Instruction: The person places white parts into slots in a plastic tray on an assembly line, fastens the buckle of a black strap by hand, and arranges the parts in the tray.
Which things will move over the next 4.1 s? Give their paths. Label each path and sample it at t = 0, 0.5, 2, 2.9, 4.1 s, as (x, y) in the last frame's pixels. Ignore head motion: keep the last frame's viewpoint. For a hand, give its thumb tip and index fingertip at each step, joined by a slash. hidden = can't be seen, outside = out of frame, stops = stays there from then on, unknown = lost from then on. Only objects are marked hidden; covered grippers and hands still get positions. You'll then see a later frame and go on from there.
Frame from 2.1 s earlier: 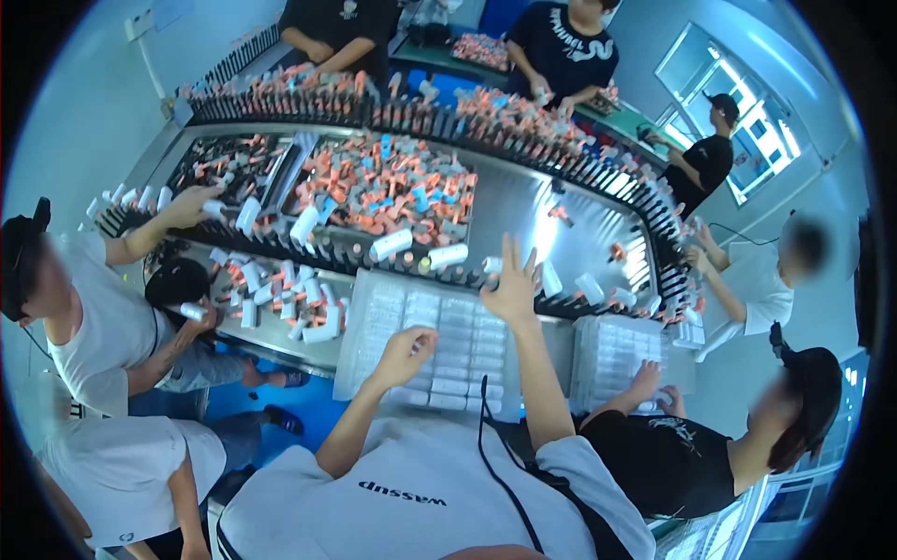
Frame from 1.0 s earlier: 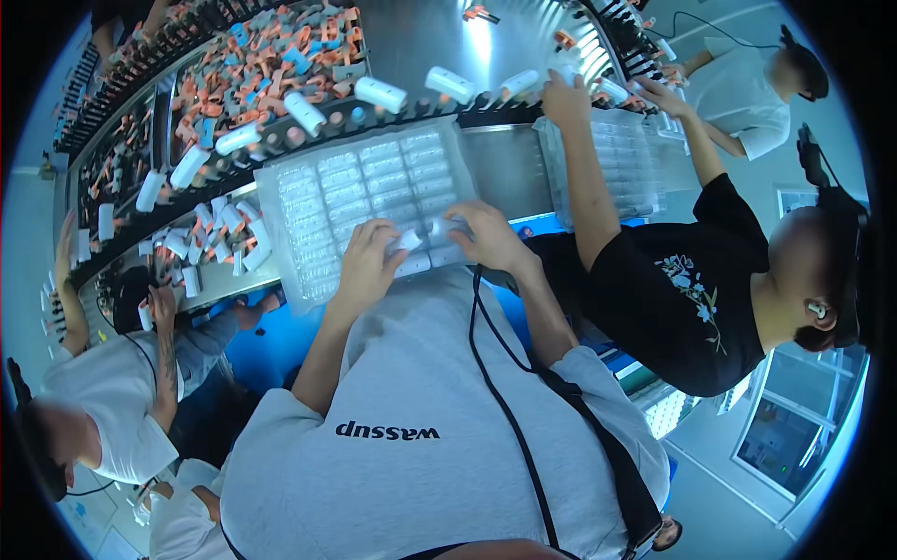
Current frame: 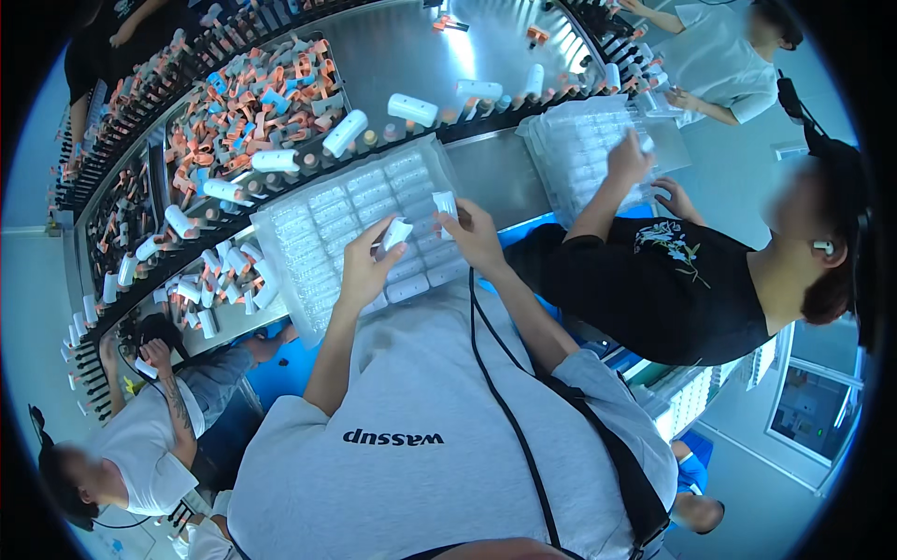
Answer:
white plastic part: (397, 234) (475, 122) (388, 225) (343, 231) (306, 148)
white plastic part: (446, 210) (459, 225) (449, 90) (437, 278) (347, 129)
left hand: (401, 243)/(393, 217) (480, 140)/(475, 110) (383, 223)/(390, 213) (347, 236)/(346, 218) (313, 158)/(298, 125)
right hand: (442, 215)/(440, 206) (454, 232)/(456, 219) (443, 96)/(462, 83) (447, 284)/(442, 272) (355, 142)/(346, 113)

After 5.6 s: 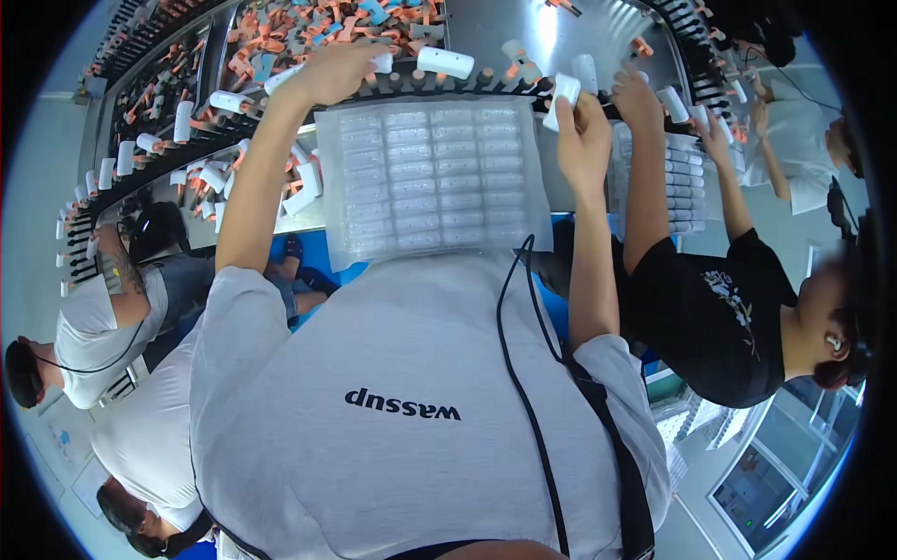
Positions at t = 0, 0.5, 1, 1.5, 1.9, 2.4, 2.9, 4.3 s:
clear plastic slotted tray: (432, 178) (432, 178) (429, 176) (431, 194) (593, 333) (599, 480) (608, 470) hidden
white plastic part: (378, 63) (296, 65) hidden hidden hidden hidden hidden hidden
white plastic part: (563, 101) (424, 46) hidden hidden hidden hidden hidden hidden
left hand: (368, 67)/(386, 50) (294, 79)/(296, 51) (329, 185)/(320, 173) (313, 226)/(318, 211) (418, 274)/(462, 245) outside outside (449, 118)/(449, 107)
right hand: (556, 101)/(557, 94) (437, 67)/(430, 42) (537, 166)/(549, 163) (550, 235)/(546, 236) (629, 479)/(635, 459) (545, 542)/(547, 532) (623, 519)/(626, 524) (488, 113)/(486, 101)

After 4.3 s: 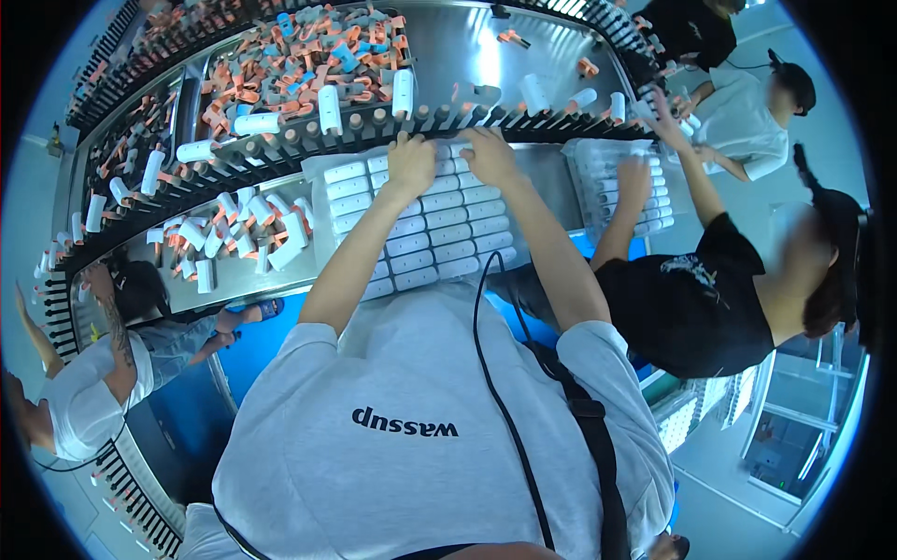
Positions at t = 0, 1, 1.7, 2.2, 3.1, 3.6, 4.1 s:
white plastic part: (461, 150) (463, 190) (456, 196) (466, 198) (469, 205) (518, 194) (554, 128)
white plastic part: hidden (271, 105) (217, 133) (263, 141) (357, 165) (516, 157) (496, 83)
left hand: (432, 159)/(430, 150) (273, 105)/(263, 102) (231, 132)/(214, 147) (265, 172)/(263, 167) (359, 177)/(352, 161) (516, 160)/(515, 154) (502, 94)/(485, 88)
right hand: (465, 153)/(463, 141) (457, 194)/(460, 181) (453, 199)/(457, 184) (463, 199)/(462, 188) (467, 208)/(468, 200) (521, 186)/(516, 183) (562, 118)/(554, 117)

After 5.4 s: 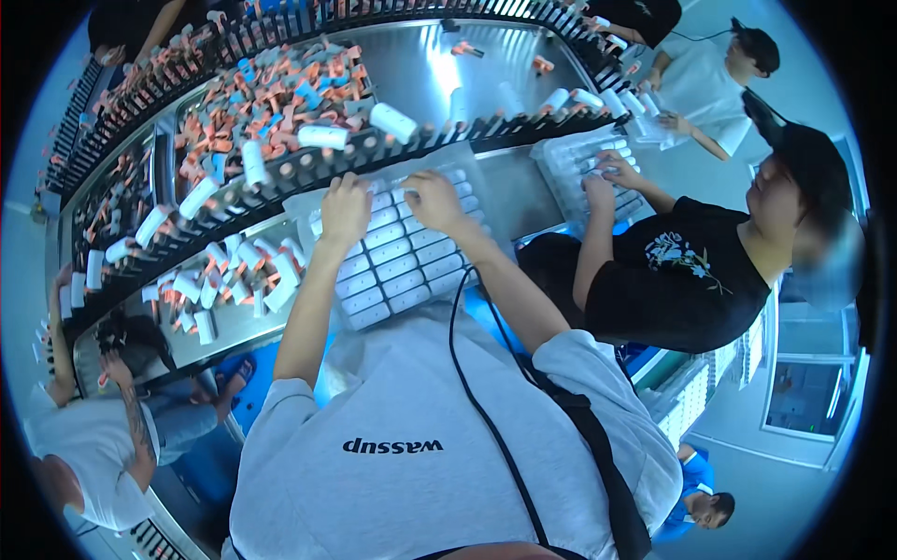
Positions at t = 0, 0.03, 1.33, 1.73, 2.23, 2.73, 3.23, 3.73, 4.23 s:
white plastic part: (411, 195) (413, 193) (447, 198) (444, 201) (445, 201) (444, 200) (445, 200) (454, 187) (415, 188)
white plastic part: (364, 189) (371, 188) (389, 210) (379, 212) (379, 208) (377, 209) (377, 211) (372, 199) (341, 189)
left hand: (370, 194)/(369, 183) (371, 192)/(369, 181) (394, 222)/(380, 202) (388, 219)/(380, 204) (382, 215)/(378, 202) (381, 214)/(378, 202) (382, 214)/(378, 203) (376, 208)/(370, 192) (342, 196)/(336, 179)
right hand: (409, 196)/(403, 188) (410, 195)/(405, 187) (444, 195)/(439, 189) (444, 197)/(437, 196) (445, 196)/(439, 198) (445, 194)/(440, 199) (445, 191)/(439, 199) (454, 182)/(452, 180) (422, 193)/(408, 179)

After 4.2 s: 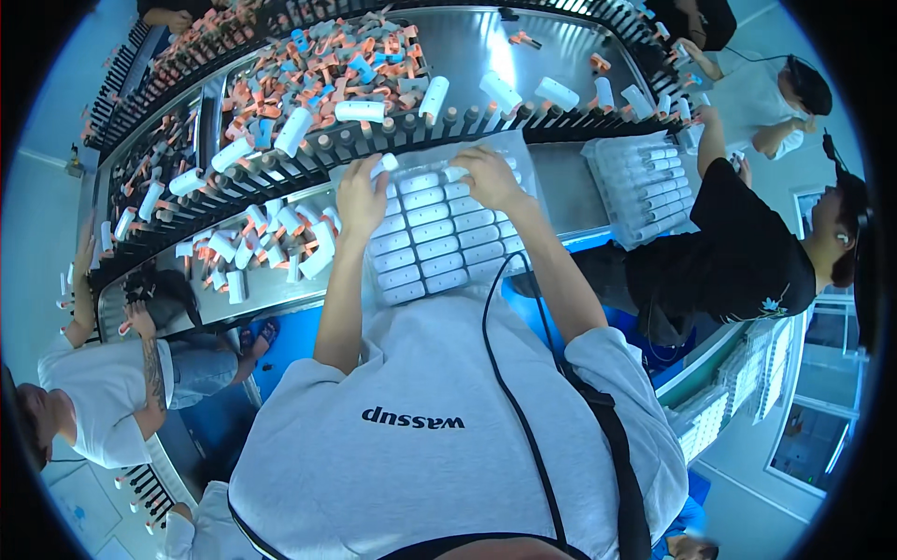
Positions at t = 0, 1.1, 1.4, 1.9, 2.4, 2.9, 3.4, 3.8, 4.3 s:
black waist pouch with buckle strap: hidden (624, 412) (716, 415) (685, 448) (643, 405) (587, 411) (582, 420) stops
left hand: (384, 174)/(379, 156) (569, 318)/(591, 301) (657, 364)/(652, 377) (655, 457)/(659, 450) (672, 457)/(654, 457) (574, 404)/(552, 418) (594, 427)/(577, 424) (605, 412)/(585, 413) (421, 344)/(439, 354)
right hand: (465, 178)/(451, 162) (698, 522)/(692, 510) (753, 507)/(752, 494) (754, 439)/(737, 421) (651, 447)/(658, 423) (615, 415)/(621, 398) (584, 432)/(600, 404) (601, 415)/(612, 399) (684, 394)/(696, 362)

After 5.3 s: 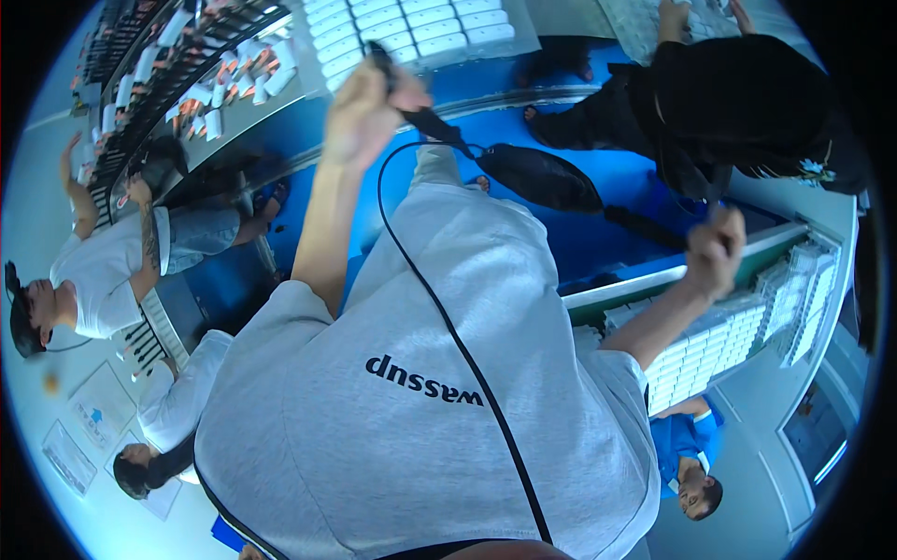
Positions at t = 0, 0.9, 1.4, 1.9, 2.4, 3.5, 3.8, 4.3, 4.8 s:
black waist pouch with buckle strap: (541, 178) (575, 160) (587, 143) (604, 118) (631, 76) (463, 44) (463, 52) (455, 64) (446, 75)
left hand: (365, 75)/(396, 74) (360, 121)/(363, 125) (342, 144)/(343, 143) (311, 172)/(319, 171) (176, 166)/(203, 167) (430, 40)/(442, 29) (442, 48)/(452, 41) (437, 55)/(437, 105) (425, 87)/(426, 114)
right hand: (707, 249)/(719, 223) (616, 180)/(619, 202) (565, 236)/(557, 230) (575, 252)/(562, 254) (696, 177)/(669, 165) (485, 40)/(473, 48) (482, 37)/(471, 47) (464, 43)/(460, 59) (466, 59)/(458, 59)

